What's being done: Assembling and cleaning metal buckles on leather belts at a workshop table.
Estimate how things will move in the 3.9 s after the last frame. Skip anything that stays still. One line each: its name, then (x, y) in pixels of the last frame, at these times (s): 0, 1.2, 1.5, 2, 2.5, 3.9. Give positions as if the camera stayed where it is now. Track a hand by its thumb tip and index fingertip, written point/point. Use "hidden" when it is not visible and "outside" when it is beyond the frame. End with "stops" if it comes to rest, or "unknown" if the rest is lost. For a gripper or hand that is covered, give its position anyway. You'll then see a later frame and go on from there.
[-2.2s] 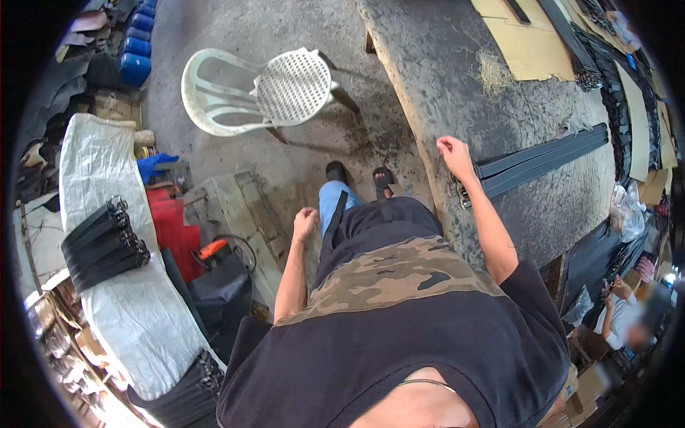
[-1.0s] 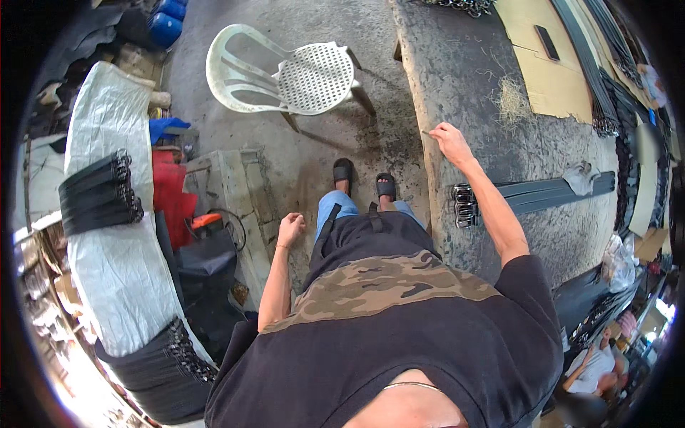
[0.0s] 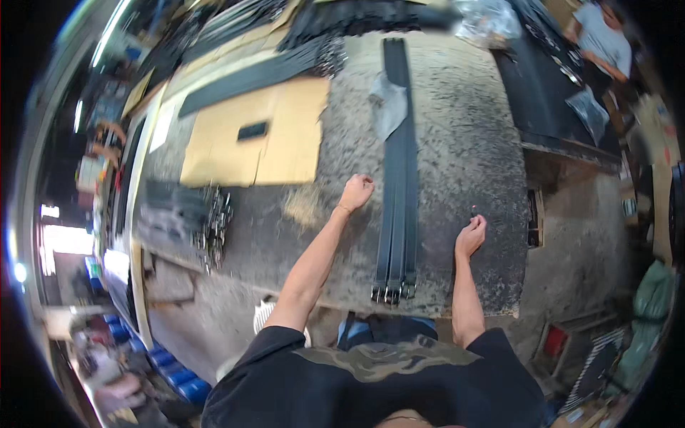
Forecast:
small green smouldering stick: (474, 213) hidden hidden hidden (281, 241) (314, 272)
grey cloth rag: (389, 105) (251, 343) (347, 369) (325, 376) (242, 334) (253, 295)
left hand: (368, 184)/(367, 180) (234, 357)/(229, 351) (330, 371)/(336, 364) (327, 377)/(326, 377) (247, 328)/(248, 329) (273, 277)/(272, 265)
right hand: (478, 218)/(478, 216) (438, 207)/(433, 198) (345, 211)/(340, 203) (272, 247)/(270, 242) (279, 243)/(280, 239) (316, 271)/(322, 268)

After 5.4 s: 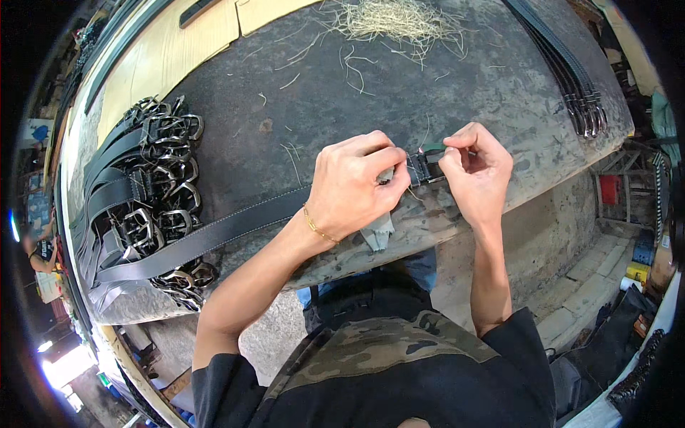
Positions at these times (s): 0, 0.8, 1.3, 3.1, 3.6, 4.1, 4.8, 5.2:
small green smouldering stick: (432, 147) (433, 144) (437, 163) (406, 154) (404, 154) (477, 146) (433, 163) (419, 178)
grey cloth rag: (378, 223) (381, 211) (387, 211) (373, 200) (374, 199) (383, 228) (379, 219) (379, 221)
black leather belt with metal buckle: (257, 217) (252, 221) (246, 226) (226, 235) (224, 235) (223, 241) (226, 234) (227, 233)
left hand: (397, 165)/(399, 158) (387, 155)/(389, 149) (407, 189)/(405, 152) (373, 162)/(375, 154) (371, 159)/(375, 148) (394, 197)/(415, 183) (381, 175)/(382, 169) (380, 176)/(382, 167)
right hand: (446, 149)/(450, 148) (447, 147)/(450, 147) (450, 168)/(453, 170) (421, 164)/(426, 158) (420, 164)/(424, 159) (489, 157)/(491, 151) (440, 173)/(446, 171) (424, 183)/(432, 182)

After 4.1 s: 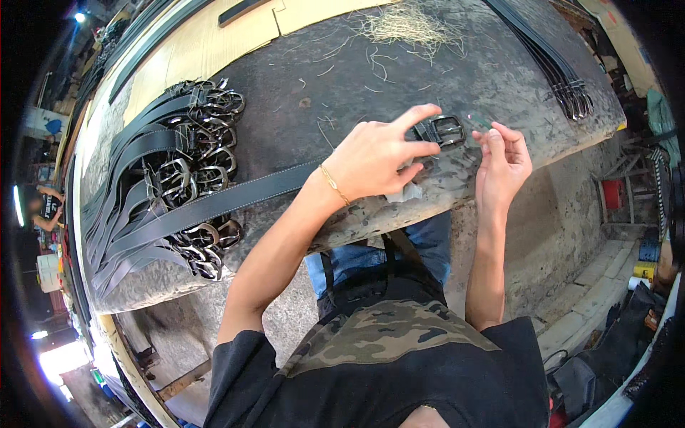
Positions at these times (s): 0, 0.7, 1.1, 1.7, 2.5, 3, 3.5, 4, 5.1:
small green smouldering stick: (479, 122) (445, 133) (434, 146) (432, 147) (550, 141) (568, 148) (568, 162) (585, 220) (476, 93)
grey cloth rag: (405, 189) (400, 184) (400, 186) (403, 184) (417, 125) (421, 138) (467, 130) (506, 226) (392, 204)
left hand: (413, 162)/(430, 149) (401, 146)/(403, 139) (401, 147)/(403, 138) (402, 141)/(403, 131) (412, 176)/(435, 158) (408, 183)/(424, 169) (467, 178)/(482, 161) (536, 213)/(527, 200) (430, 184)/(419, 177)
right hand: (490, 131)/(491, 126) (451, 142)/(456, 140) (438, 151)/(445, 148) (440, 151)/(445, 147) (548, 154)/(551, 148) (567, 155)/(567, 149) (569, 172)/(568, 162) (581, 226)/(579, 221) (481, 101)/(480, 100)

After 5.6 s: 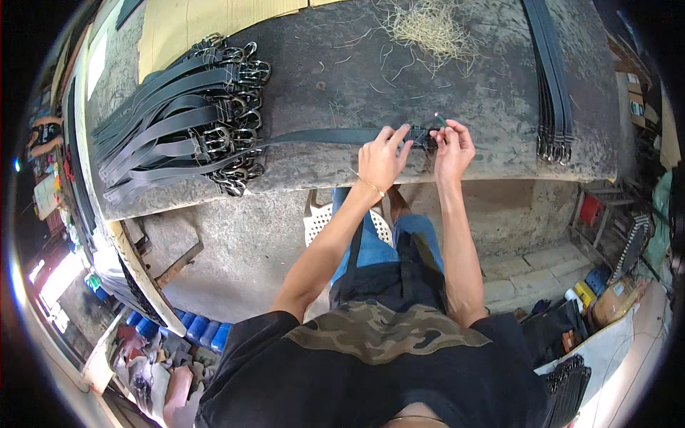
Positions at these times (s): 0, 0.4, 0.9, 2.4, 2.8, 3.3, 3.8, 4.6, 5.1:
small green smouldering stick: (441, 120) (433, 118) (422, 132) (448, 120) (462, 110) (451, 133) (441, 145) (445, 143) (456, 128)
grey cloth rag: (401, 147) hidden hidden hidden hidden hidden (412, 160) (412, 160) (418, 156)
black leather belt with metal buckle: (289, 137) (298, 137) (308, 139) (308, 131) (301, 109) (321, 125) (323, 124) (325, 123) (309, 126)
left hand: (411, 143)/(407, 125) (406, 143)/(407, 138) (407, 148)/(407, 141) (402, 125)/(401, 117) (403, 122)/(409, 104) (417, 163)/(431, 150) (417, 166)/(429, 152) (417, 162)/(428, 150) (427, 81)/(424, 72)
right hand: (448, 128)/(447, 121) (441, 122)/(440, 118) (431, 134)/(431, 131) (455, 122)/(457, 119) (468, 118)/(469, 114) (460, 135)/(460, 133) (451, 146)/(451, 144) (452, 143)/(452, 142) (465, 131)/(468, 128)

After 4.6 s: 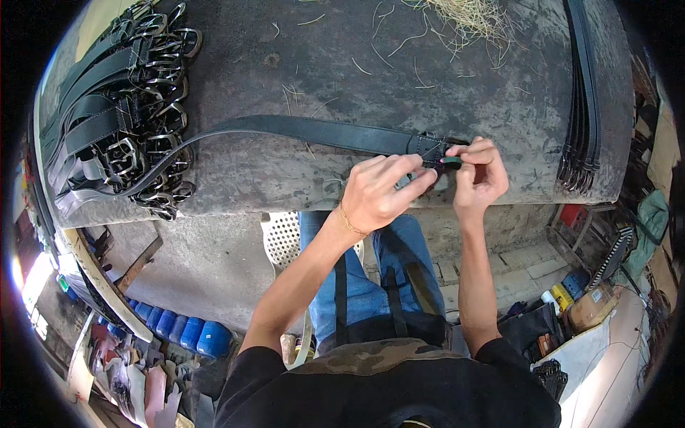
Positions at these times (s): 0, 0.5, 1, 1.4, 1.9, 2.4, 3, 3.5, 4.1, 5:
small green smouldering stick: (452, 159) (468, 139) (461, 144) (451, 145) (450, 145) (451, 144) (454, 144) (453, 146) (432, 163) (428, 168)
grey cloth rag: (404, 182) (413, 177) (422, 172) (429, 168) (428, 168) (427, 169) (428, 172) (430, 173) (410, 197) (407, 206)
black leather belt with metal buckle: (273, 124) (249, 131) (273, 130) (275, 132) (274, 133) (275, 133) (272, 132) (272, 132) (269, 141) (271, 147)
left hand: (410, 185)/(431, 171) (450, 69)/(447, 53) (428, 161)/(428, 153) (422, 156)/(423, 148) (423, 159)/(424, 151) (422, 160)/(424, 153) (423, 159)/(424, 152) (424, 160)/(426, 154) (413, 185)/(415, 176) (408, 188)/(414, 182)
right hand: (461, 160)/(463, 160) (481, 145)/(486, 142) (471, 147)/(475, 147) (461, 150)/(466, 149) (460, 150)/(464, 148) (461, 150)/(465, 148) (463, 149)/(469, 148) (462, 151)/(467, 148) (453, 164)/(456, 163) (442, 170)/(447, 169)

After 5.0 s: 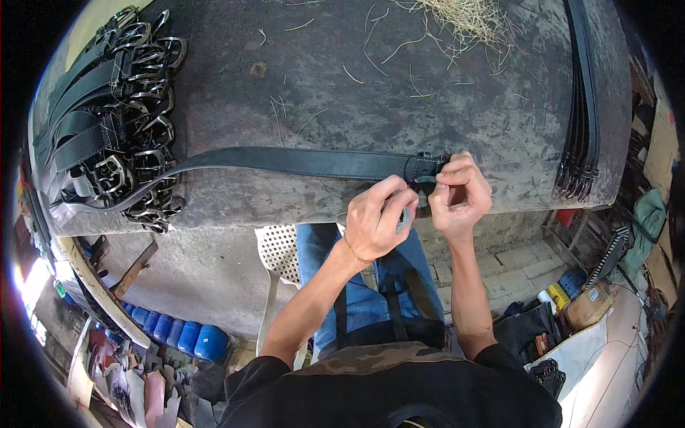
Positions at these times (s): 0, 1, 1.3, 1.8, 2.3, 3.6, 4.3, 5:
small green smouldering stick: (426, 180) (501, 166) (504, 189) (516, 202) (504, 189) (496, 188) (512, 264) (532, 213)
grey cloth rag: (404, 218) (430, 146) (427, 144) (426, 132) (421, 128) (420, 125) (480, 241) (346, 209)
black leather belt with metal buckle: (262, 158) (223, 145) stops
left hand: (405, 200)/(411, 194) (407, 189)/(426, 155) (400, 197)/(435, 168) (403, 187)/(433, 158) (402, 183)/(429, 154) (394, 177)/(424, 147) (473, 235)/(484, 235) (359, 204)/(366, 187)
right hand: (440, 182)/(445, 181) (502, 180)/(501, 168) (500, 202)/(504, 190) (516, 206)/(524, 202) (508, 197)/(511, 192) (508, 188)/(508, 199) (514, 278)/(514, 269) (537, 221)/(534, 213)

